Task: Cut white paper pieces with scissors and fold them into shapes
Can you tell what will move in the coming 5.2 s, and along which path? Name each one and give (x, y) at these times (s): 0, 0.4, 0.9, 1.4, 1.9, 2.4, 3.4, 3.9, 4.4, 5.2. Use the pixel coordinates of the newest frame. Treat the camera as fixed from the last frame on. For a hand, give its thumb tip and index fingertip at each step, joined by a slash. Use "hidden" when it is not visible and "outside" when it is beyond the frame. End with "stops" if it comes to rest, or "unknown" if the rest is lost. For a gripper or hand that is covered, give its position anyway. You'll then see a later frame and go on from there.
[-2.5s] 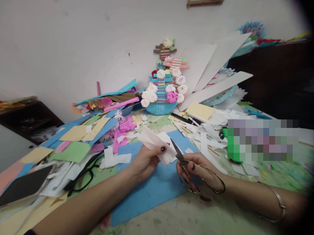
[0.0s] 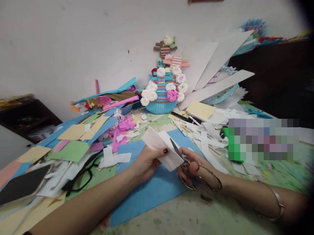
gold-handled scissors: (186, 163) (188, 163) (187, 158) (187, 156) (186, 162) (186, 161) (189, 166) (188, 177) stops
folded white paper piece: (162, 148) (164, 150) (161, 148) (153, 140) (151, 138) (155, 142) (164, 150) (161, 155) (159, 148) (153, 143)
left hand: (170, 150)/(170, 144) (173, 151)/(173, 146) (171, 150)/(170, 143) (149, 128)/(153, 131) (145, 128)/(150, 129) (152, 133)/(155, 135) (162, 144)/(170, 151) (164, 147)/(168, 154) (154, 142)/(165, 150) (147, 134)/(154, 136)
right hand: (190, 166)/(178, 162) (188, 162)/(179, 155) (191, 156)/(182, 150) (200, 158)/(181, 152) (195, 165)/(181, 159) (195, 161)/(181, 157) (199, 179)/(185, 161) (187, 208)/(187, 172) (186, 206)/(190, 173) (182, 198)/(187, 173)

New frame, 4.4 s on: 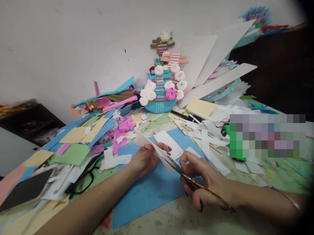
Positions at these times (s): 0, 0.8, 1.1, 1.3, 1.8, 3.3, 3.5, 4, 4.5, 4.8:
folded white paper piece: (157, 150) (151, 145) (156, 149) (160, 154) (167, 161) (168, 175) (170, 178) (174, 179) (174, 181) (178, 180)
left hand: (152, 144)/(164, 151) (144, 136)/(152, 137) (151, 143)/(164, 148) (156, 149)/(169, 154) (167, 160)/(177, 159) (163, 159)/(165, 157) (166, 162)/(167, 161) (168, 162)/(167, 163) (171, 166)/(171, 165) (173, 168)/(173, 168)
right hand: (185, 210)/(189, 174) (181, 201)/(187, 175) (184, 198)/(187, 170) (184, 199)/(186, 170) (183, 197)/(186, 169) (188, 202)/(186, 170) (187, 205)/(186, 171) (196, 196)/(187, 167) (193, 192)/(183, 166) (195, 191)/(184, 166)

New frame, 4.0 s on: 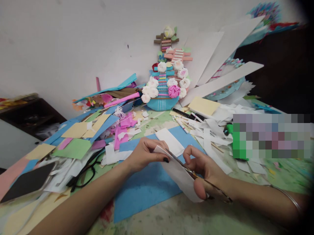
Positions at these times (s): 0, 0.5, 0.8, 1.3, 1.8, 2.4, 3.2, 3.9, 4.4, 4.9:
gold-handled scissors: (192, 174) (191, 174) (190, 172) (191, 173) (192, 155) (193, 151) (191, 156) (191, 157) (196, 153) (197, 154)
folded white paper piece: (179, 175) (178, 177) (182, 176) (180, 176) (148, 161) (148, 156) stops
folded white paper piece: (170, 142) (170, 142) (170, 142) (170, 142) (170, 142) (170, 142) (152, 124) (157, 128) (162, 131) (166, 135)
left hand: (170, 159)/(169, 160) (173, 162)/(173, 162) (176, 165)/(176, 165) (174, 165)/(175, 164) (152, 146)/(153, 146) (162, 132)/(159, 130) (141, 116)/(141, 113) (141, 116)/(145, 113) (147, 120)/(150, 117) (153, 125)/(154, 123)
right hand: (200, 193)/(189, 164) (196, 189)/(185, 163) (198, 188)/(186, 163) (196, 185)/(188, 162) (196, 153)/(191, 148) (194, 144)/(192, 144) (193, 147)/(184, 160) (193, 147)/(182, 165) (203, 142)/(185, 162) (206, 143)/(187, 165)

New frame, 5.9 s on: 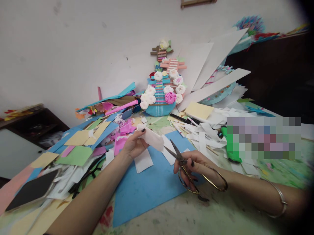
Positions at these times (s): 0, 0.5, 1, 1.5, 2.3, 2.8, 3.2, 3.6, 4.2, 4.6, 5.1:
folded white paper piece: (152, 138) (152, 137) (157, 142) (160, 145) (161, 151) (162, 154) (162, 153) (165, 143) (161, 142) (159, 140) (157, 138)
left hand: (146, 130)/(145, 128) (145, 129)/(145, 128) (150, 133)/(151, 131) (157, 144)/(156, 136) (159, 152)/(163, 145) (161, 159)/(165, 154) (160, 158)/(164, 149) (155, 135)/(157, 124) (169, 147)/(169, 142) (169, 146)/(167, 141) (168, 145)/(165, 140)
right hand: (187, 159)/(176, 173) (191, 158)/(178, 171) (185, 164)/(176, 170) (184, 165)/(175, 170) (186, 172)/(174, 176) (187, 181)/(177, 175) (187, 181)/(178, 174) (193, 172)/(180, 165) (188, 175)/(176, 166) (189, 169)/(180, 159) (190, 167)/(181, 158)

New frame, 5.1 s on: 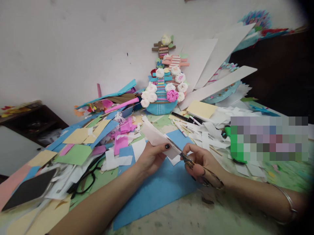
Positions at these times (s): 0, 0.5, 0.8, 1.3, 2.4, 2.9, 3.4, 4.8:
gold-handled scissors: (188, 162) (189, 161) (189, 162) (189, 163) (189, 164) (191, 166) (190, 164) (195, 155)
folded white paper piece: (160, 138) (161, 138) (161, 138) (163, 140) (162, 142) (165, 146) (169, 150) (177, 149)
left hand: (171, 145)/(168, 140) (172, 146)/(168, 142) (172, 146)/(169, 141) (176, 150)/(174, 145) (165, 142)/(166, 135) (167, 145)/(169, 143) (174, 149)/(174, 146) (165, 140)/(164, 134)
right hand: (196, 169)/(185, 159) (201, 171)/(184, 161) (199, 172)/(184, 162) (196, 173)/(184, 161) (188, 176)/(187, 155) (195, 177)/(184, 156) (194, 174)/(183, 156) (206, 157)/(181, 148)

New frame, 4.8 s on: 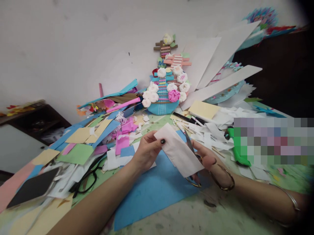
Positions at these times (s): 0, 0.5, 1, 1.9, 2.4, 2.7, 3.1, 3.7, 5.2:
gold-handled scissors: (197, 157) (196, 153) (191, 166) (194, 169) (195, 170) (194, 169) (193, 171) (194, 169) (195, 149)
folded white paper piece: (179, 150) (177, 148) (175, 157) (179, 165) (180, 166) (180, 167) (180, 168) (185, 173) (151, 158)
left hand: (167, 141)/(166, 135) (164, 137)/(163, 140) (170, 148)/(168, 140) (174, 155)/(170, 149) (176, 158)/(173, 150) (175, 157)/(172, 150) (176, 158)/(173, 151) (180, 161)/(177, 156) (170, 145)/(166, 138)
right hand: (208, 159)/(183, 149) (205, 157)/(180, 144) (197, 173)/(183, 155) (200, 182)/(185, 157) (202, 182)/(182, 158) (201, 182)/(185, 158) (198, 180)/(183, 157) (201, 178)/(183, 156) (200, 145)/(191, 143)

